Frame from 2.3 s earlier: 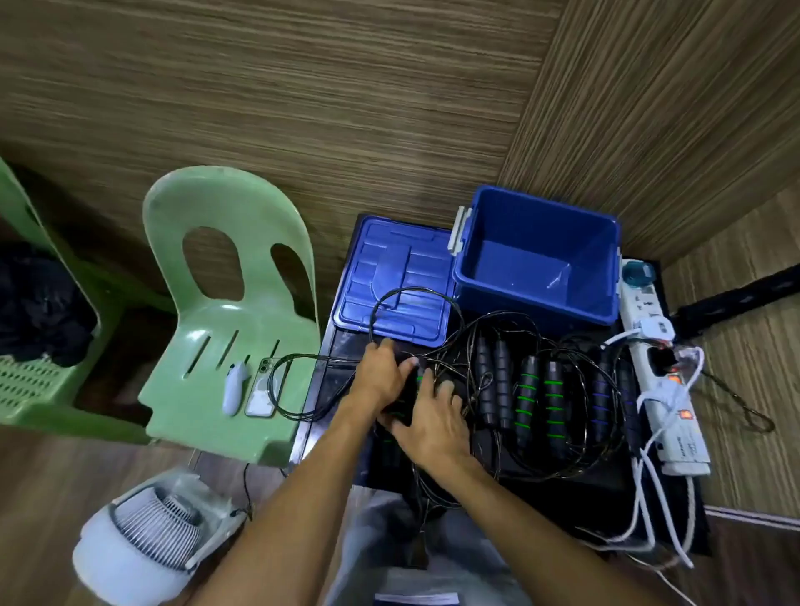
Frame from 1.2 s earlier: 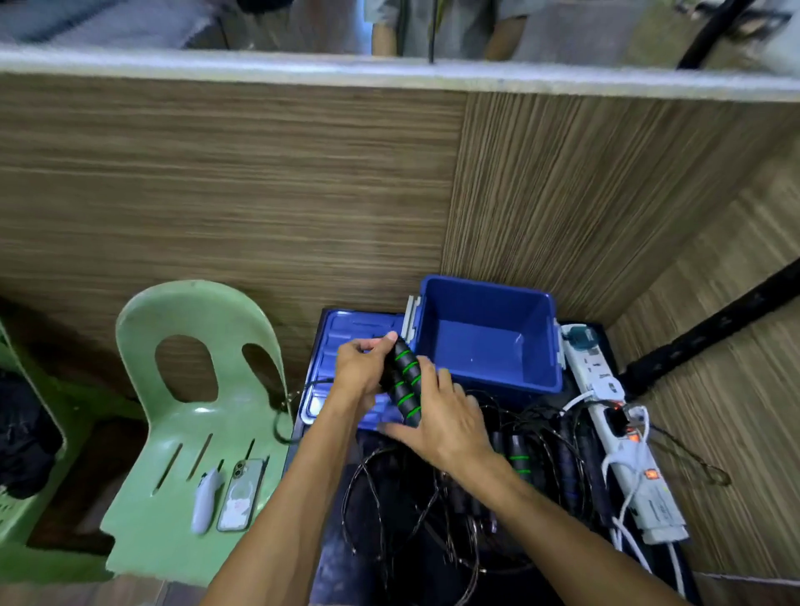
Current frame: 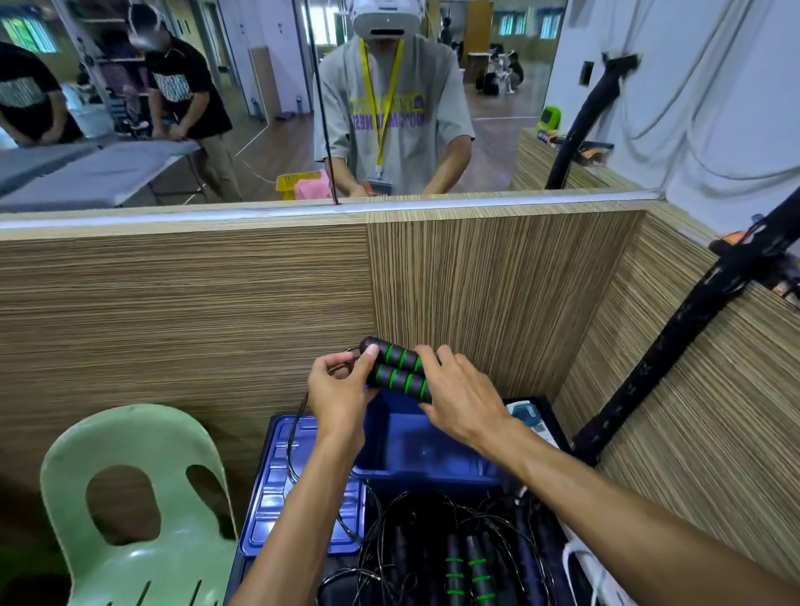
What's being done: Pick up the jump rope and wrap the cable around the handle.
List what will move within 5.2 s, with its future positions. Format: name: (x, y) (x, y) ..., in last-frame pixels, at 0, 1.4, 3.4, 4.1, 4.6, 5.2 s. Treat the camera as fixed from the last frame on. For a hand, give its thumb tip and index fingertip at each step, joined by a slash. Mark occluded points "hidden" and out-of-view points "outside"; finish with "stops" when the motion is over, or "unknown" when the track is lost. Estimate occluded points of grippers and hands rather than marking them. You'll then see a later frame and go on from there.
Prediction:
black jump rope with green-striped handles: (405, 374) (407, 306) (443, 410) (487, 306) (479, 311) (468, 391)
left hand: (372, 344)/(357, 353) (431, 379)/(430, 402) (475, 296)/(442, 330) (485, 323)/(485, 358) (466, 340)/(452, 389) (497, 292)/(445, 312)
right hand: (419, 400)/(419, 348) (409, 339)/(413, 321) (461, 408)/(442, 369) (499, 321)/(504, 300) (491, 333)/(479, 302) (496, 397)/(473, 357)

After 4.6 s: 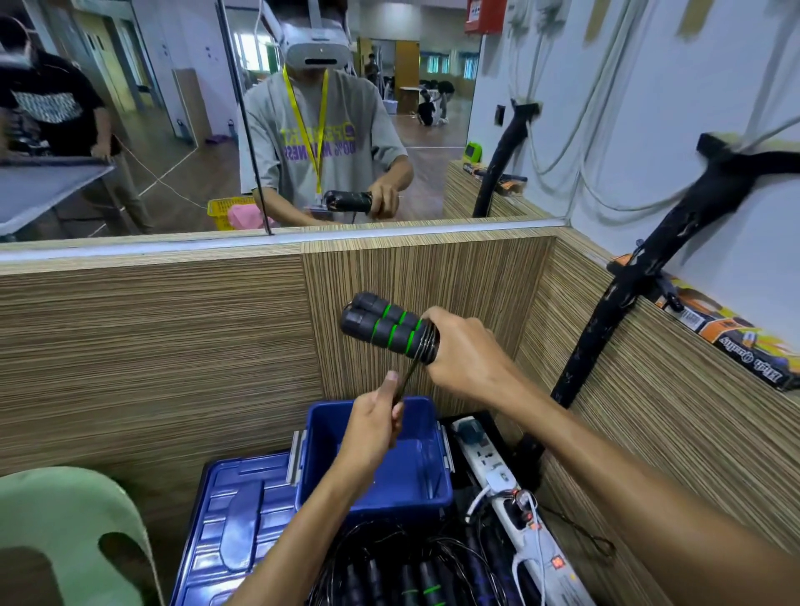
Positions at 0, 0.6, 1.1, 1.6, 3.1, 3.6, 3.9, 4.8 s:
black jump rope with green-striped handles: (415, 337) (408, 417) (432, 335) (437, 319) (436, 319) (441, 313) (445, 313) (415, 379)
left hand: (405, 366)/(393, 416) (431, 318)/(382, 340) (427, 346)/(416, 374) (418, 362)/(422, 407) (431, 342)/(424, 362) (424, 343)/(425, 385) (416, 341)/(403, 396) (451, 278)/(408, 311)
right hand: (428, 358)/(415, 328) (436, 420)/(412, 383) (445, 347)/(445, 318) (449, 335)/(449, 308) (436, 332)/(439, 290) (447, 325)/(448, 292) (441, 330)/(448, 298) (410, 393)/(409, 348)

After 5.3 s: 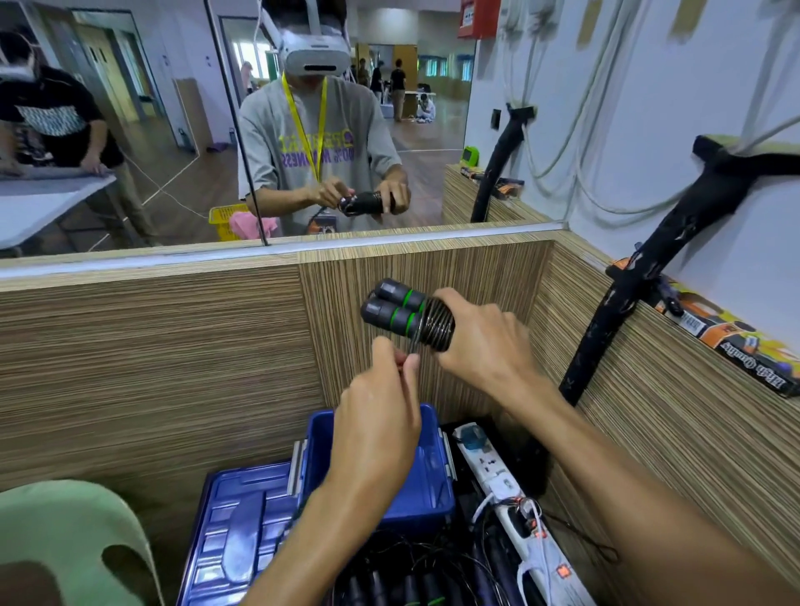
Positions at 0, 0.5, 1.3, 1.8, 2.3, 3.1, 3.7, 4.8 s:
black jump rope with green-striped handles: (429, 321) (422, 324) (413, 385) (404, 398) (418, 340) (436, 337) (410, 434) (439, 332)
left hand: (416, 354)/(407, 368) (404, 356)/(404, 391) (401, 315)/(364, 347) (440, 293)/(396, 323) (405, 329)/(392, 343) (392, 372)/(386, 427) (405, 315)/(364, 360) (428, 332)/(420, 349)
right hand: (431, 335)/(431, 287) (425, 337)/(420, 294) (408, 405)/(384, 350) (415, 407)/(393, 349) (422, 352)/(420, 315) (438, 357)/(434, 309) (415, 441)/(391, 389) (456, 347)/(457, 309)

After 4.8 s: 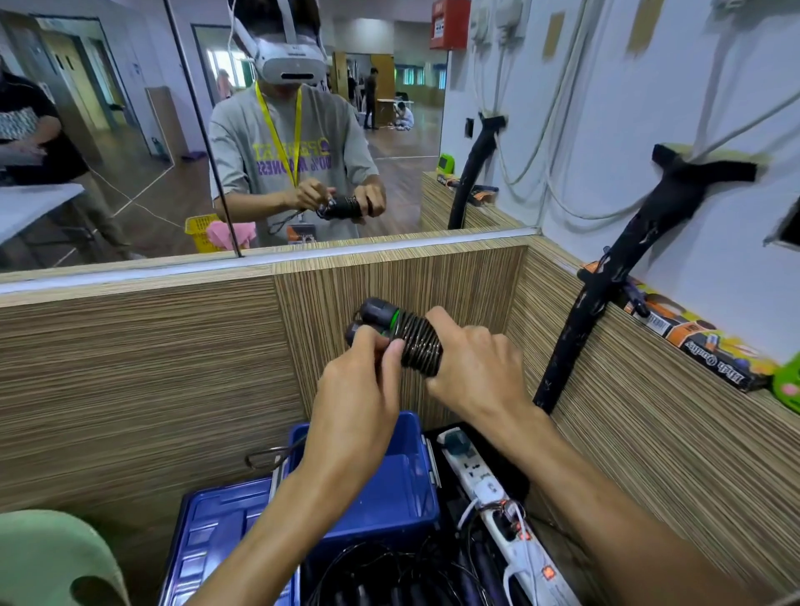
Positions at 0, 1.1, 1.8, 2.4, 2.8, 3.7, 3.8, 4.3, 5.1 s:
black jump rope with green-striped handles: (415, 341) (413, 371) (406, 363) (401, 432) (408, 381) (413, 373) (416, 374) (405, 377) (400, 369)
left hand: (403, 342)/(396, 359) (391, 340)/(386, 368) (354, 390)/(340, 435) (403, 354)/(345, 376) (387, 349)/(388, 341) (390, 374)/(386, 340) (386, 377)/(386, 342) (372, 358)/(374, 331) (372, 355)/(369, 350)
right hand: (434, 355)/(433, 317) (430, 388)/(423, 346) (409, 385)/(410, 347) (404, 446)/(399, 409) (409, 402)/(425, 359) (389, 404)/(406, 324) (397, 403)/(409, 329) (389, 408)/(402, 340) (383, 390)/(401, 321)

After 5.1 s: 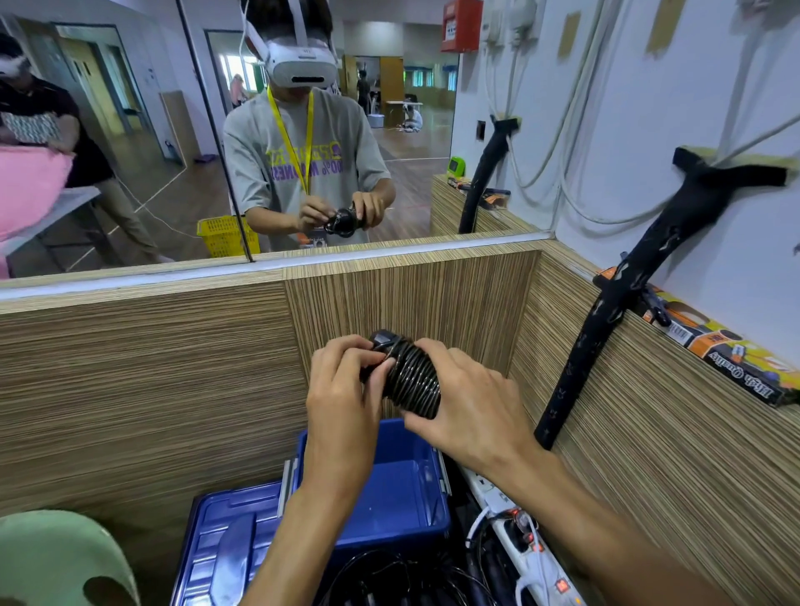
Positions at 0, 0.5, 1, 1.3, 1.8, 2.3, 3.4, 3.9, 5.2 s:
black jump rope with green-striped handles: (412, 377) (418, 377) (416, 384) (414, 387) (413, 387) (417, 394) (425, 395) (434, 397) (388, 390)
left hand: (384, 363)/(381, 358) (399, 375)/(399, 359) (403, 366)/(401, 378) (397, 367)/(395, 378) (401, 363)/(396, 376) (401, 375)/(407, 358) (430, 358)/(411, 347) (439, 372)/(422, 385) (371, 356)/(370, 361)
right hand: (395, 399)/(413, 329) (403, 397)/(421, 329) (405, 403)/(417, 343) (410, 401)/(418, 357) (404, 408)/(420, 362) (400, 415)/(420, 352) (405, 403)/(430, 350) (429, 398)/(435, 373) (369, 418)/(393, 343)

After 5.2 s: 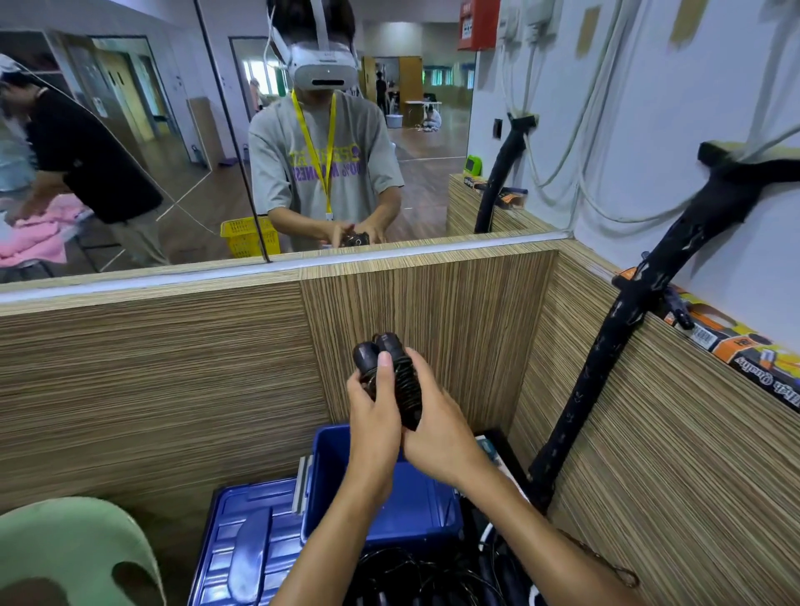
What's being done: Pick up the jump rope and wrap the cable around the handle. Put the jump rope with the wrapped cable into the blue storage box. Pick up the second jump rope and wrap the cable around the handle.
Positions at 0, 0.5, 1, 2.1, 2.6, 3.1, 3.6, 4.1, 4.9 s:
black jump rope with green-striped handles: (399, 390) (407, 409) (407, 407) (361, 486) (361, 508) (360, 498) (354, 492) stops
blue storage box: (382, 485) (382, 485) (382, 485) (382, 485) (382, 485) (382, 485) (383, 472) (383, 467) (385, 473)
left hand: (381, 356)/(382, 360) (388, 349)/(414, 369) (387, 353)/(402, 365) (360, 470)/(350, 440) (340, 485)/(338, 454) (343, 475)/(347, 444) (327, 475)/(315, 449) (334, 473)/(318, 449) outside/(383, 589)
right hand: (380, 417)/(404, 343) (419, 353)/(395, 360) (417, 350)/(391, 361) (366, 496)/(365, 450) (372, 515)/(364, 465) (368, 489)/(366, 446) (436, 471)/(441, 432) (436, 462)/(438, 426) outside/(417, 585)

